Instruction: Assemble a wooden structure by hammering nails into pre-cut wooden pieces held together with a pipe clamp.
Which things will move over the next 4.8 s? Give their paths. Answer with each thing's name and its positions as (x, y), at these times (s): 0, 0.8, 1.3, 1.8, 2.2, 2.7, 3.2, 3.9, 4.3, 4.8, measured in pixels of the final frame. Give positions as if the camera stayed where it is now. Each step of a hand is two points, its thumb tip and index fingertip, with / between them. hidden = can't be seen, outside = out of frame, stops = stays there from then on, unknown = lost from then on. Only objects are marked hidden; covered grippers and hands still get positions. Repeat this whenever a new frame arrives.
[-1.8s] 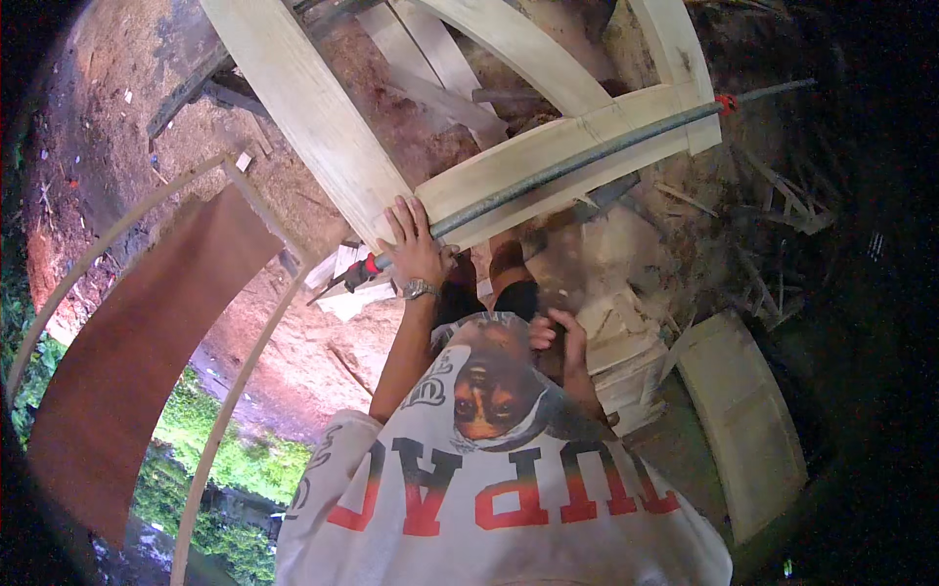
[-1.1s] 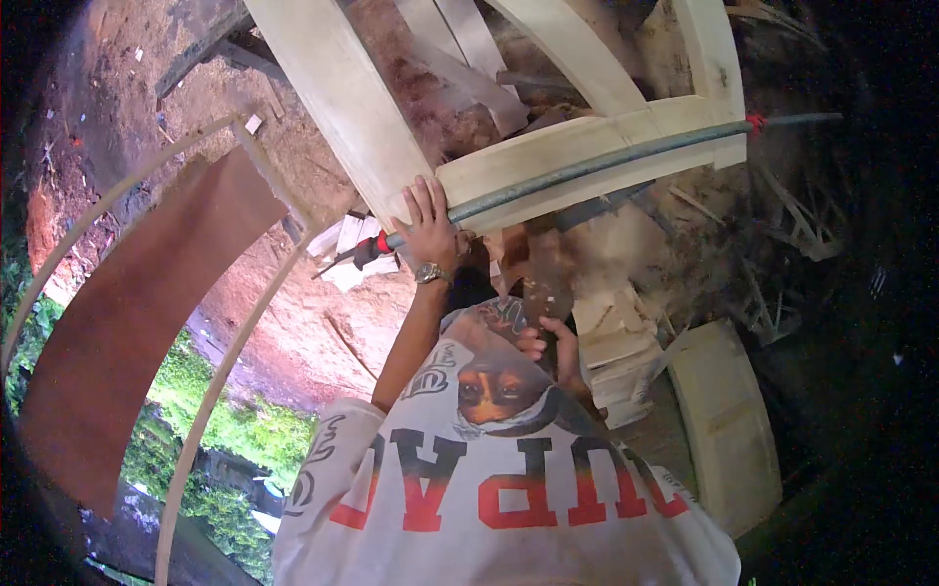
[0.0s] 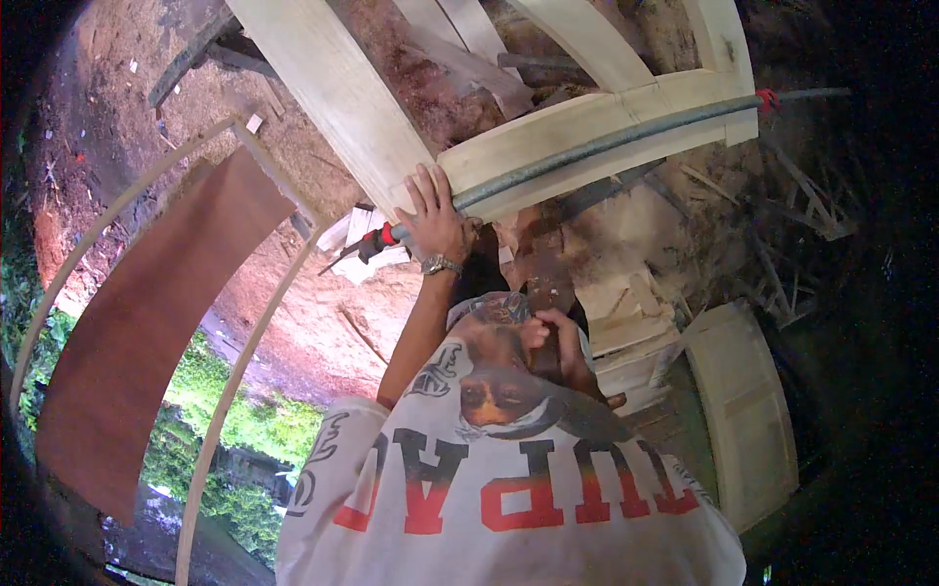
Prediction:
dark wooden club: (546, 286) (635, 333) (691, 300) (785, 246) (838, 207) (832, 202) (820, 233) (755, 92) (762, 65) (781, 105)
left hand: (468, 214)/(435, 166) (452, 208)/(422, 164) (451, 212)/(416, 166) (574, 122)/(539, 96) (568, 102)/(541, 100) (580, 100)/(554, 98) (573, 93)/(556, 93) (604, 67)/(580, 73) (599, 69)/(581, 72) (589, 86)/(576, 79)
right hand: (535, 305)/(531, 313) (631, 309)/(621, 315) (641, 269)/(636, 278) (702, 236)/(695, 244) (722, 200)/(721, 207) (716, 213)/(715, 224) (763, 328)/(743, 320) (747, 191)/(751, 168) (752, 173)/(754, 159) (758, 227)/(753, 212)

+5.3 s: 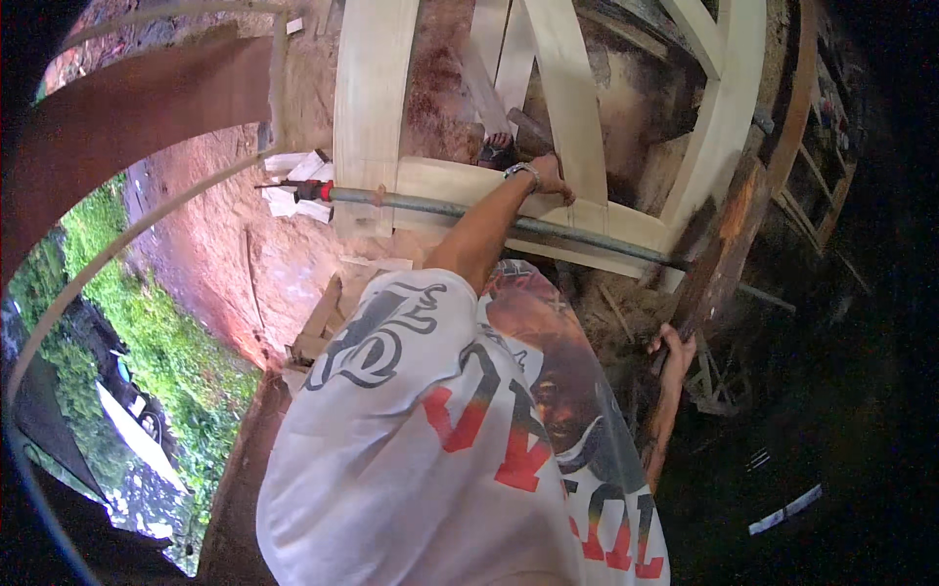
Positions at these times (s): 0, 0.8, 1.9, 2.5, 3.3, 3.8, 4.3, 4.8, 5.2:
dark wooden club: (722, 249) (731, 183) (727, 195) stops
left hand: (567, 193)/(562, 161) (518, 168)/(517, 134) (303, 309)/(302, 301) (254, 231)/(254, 222) outside unknown
right hand: (671, 318)/(668, 320) (687, 221)/(706, 219) (529, 208)/(544, 201) (267, 197)/(278, 189) outside unknown

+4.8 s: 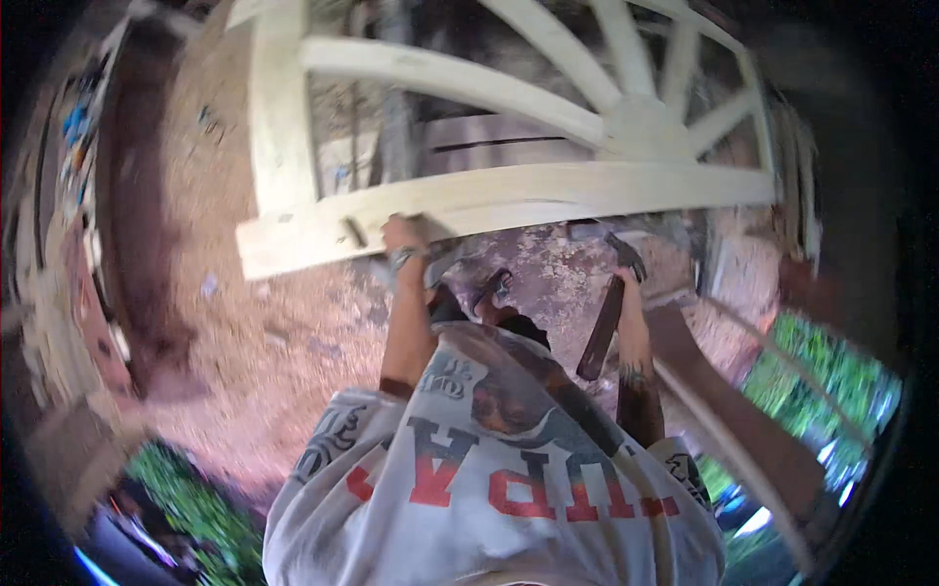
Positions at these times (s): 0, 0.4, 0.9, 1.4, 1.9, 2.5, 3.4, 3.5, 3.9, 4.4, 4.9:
claw hammer: (613, 300) (631, 387) (684, 370) (726, 360) (776, 319) (782, 277) (790, 161) (786, 148) (780, 121) (787, 109) (767, 103)
left hand: (420, 213)/(401, 220) (387, 205)/(371, 207) (599, 236)/(597, 236) (740, 270)/(735, 274) (753, 266)/(750, 269) (762, 149)/(761, 152) (738, 145)/(736, 151) (745, 166)/(742, 171) (759, 152)/(754, 150) (750, 122)/(748, 116) (751, 118)/(749, 118)
right hand: (619, 263)/(615, 273) (632, 366)/(624, 368) (678, 353)/(674, 354) (717, 352)/(713, 352) (766, 314)/(762, 313) (773, 281)/(769, 282) (786, 164)/(783, 161) (781, 154)/(777, 152) (776, 127)/(776, 127) (789, 117)/(783, 114) (770, 109)/(765, 106)

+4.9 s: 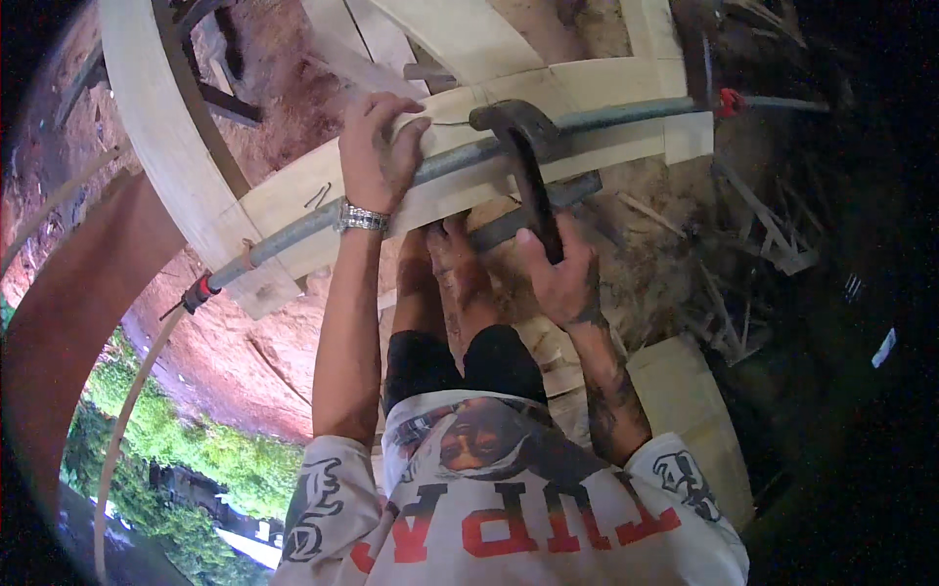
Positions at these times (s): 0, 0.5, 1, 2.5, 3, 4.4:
claw hammer: (531, 179) (522, 168) (528, 174) (605, 168) (638, 109) (629, 168)
steel nail: (445, 123) (448, 121) (452, 122) (457, 132) hidden (542, 61)
left hand: (426, 121)/(417, 110) (433, 116)/(419, 112) (435, 117)/(422, 111) (437, 121)/(428, 112) (437, 122)/(434, 106) (504, 69)/(526, 73)
right hand: (527, 229)/(534, 218) (520, 219)/(533, 192) (528, 226)/(541, 195) (585, 211)/(597, 204) (630, 94)/(619, 102) (625, 184)/(615, 191)

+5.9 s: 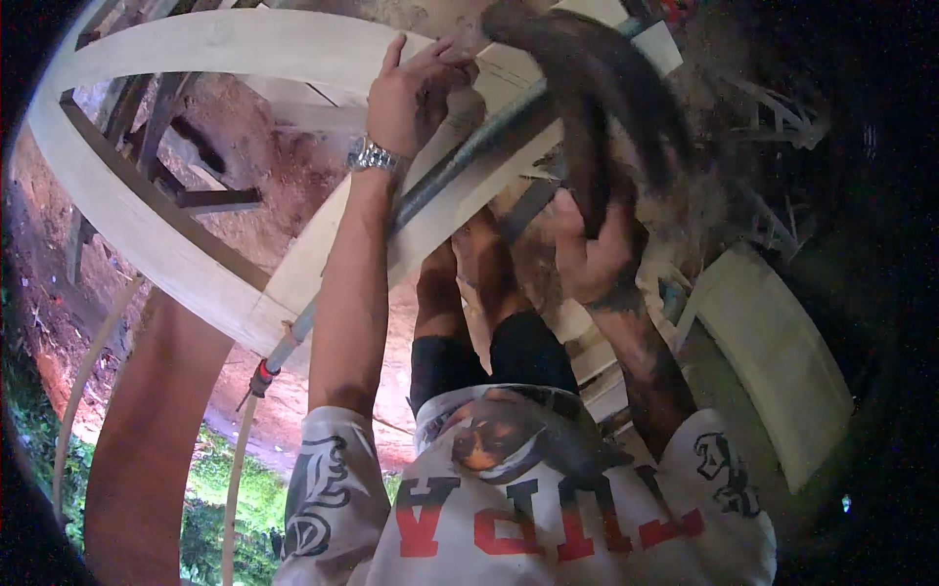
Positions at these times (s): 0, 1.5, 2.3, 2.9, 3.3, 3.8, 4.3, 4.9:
claw hammer: (587, 125) (517, 128) (571, 182) (555, 168) (530, 185) (457, 179) stops
steel nail: hidden hidden hidden (330, 262) (371, 206) (372, 204) stops
left hand: (434, 78)/(458, 80) (433, 85)/(448, 42) (314, 214)/(308, 202) (325, 265)/(313, 256) (363, 203)/(357, 198) (368, 203)/(354, 212) (366, 200)/(355, 207) (367, 197)/(358, 201)
right hand: (554, 198)/(566, 163) (534, 178)/(544, 148) (563, 214)/(571, 215) (552, 198)/(554, 197) (528, 212)/(532, 210) (476, 216)/(482, 200) (465, 217)/(464, 196) (477, 211)/(479, 185)

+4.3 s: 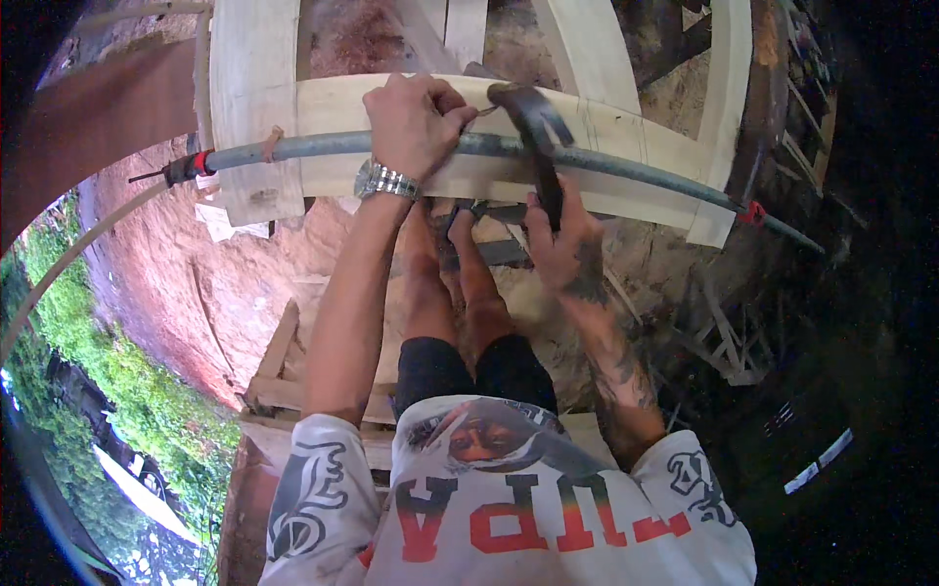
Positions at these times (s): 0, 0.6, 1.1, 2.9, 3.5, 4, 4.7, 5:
claw hammer: (541, 158) (545, 163) (568, 163) (380, 147) (349, 138) (329, 125) (310, 98) (341, 111)
left hand: (469, 107)/(452, 103) (472, 107)/(458, 102) (473, 106)/(456, 100) (295, 113)/(299, 100) (288, 109)/(299, 99) (289, 112)/(290, 104) (270, 102)/(268, 84) (275, 87)/(270, 74)
right hand: (530, 198)/(541, 183) (543, 202)/(561, 186) (548, 202)/(562, 189) (380, 192)/(391, 174) (352, 189)/(365, 166) (342, 182)/(354, 155) (326, 180)/(343, 155) (354, 151)/(361, 125)

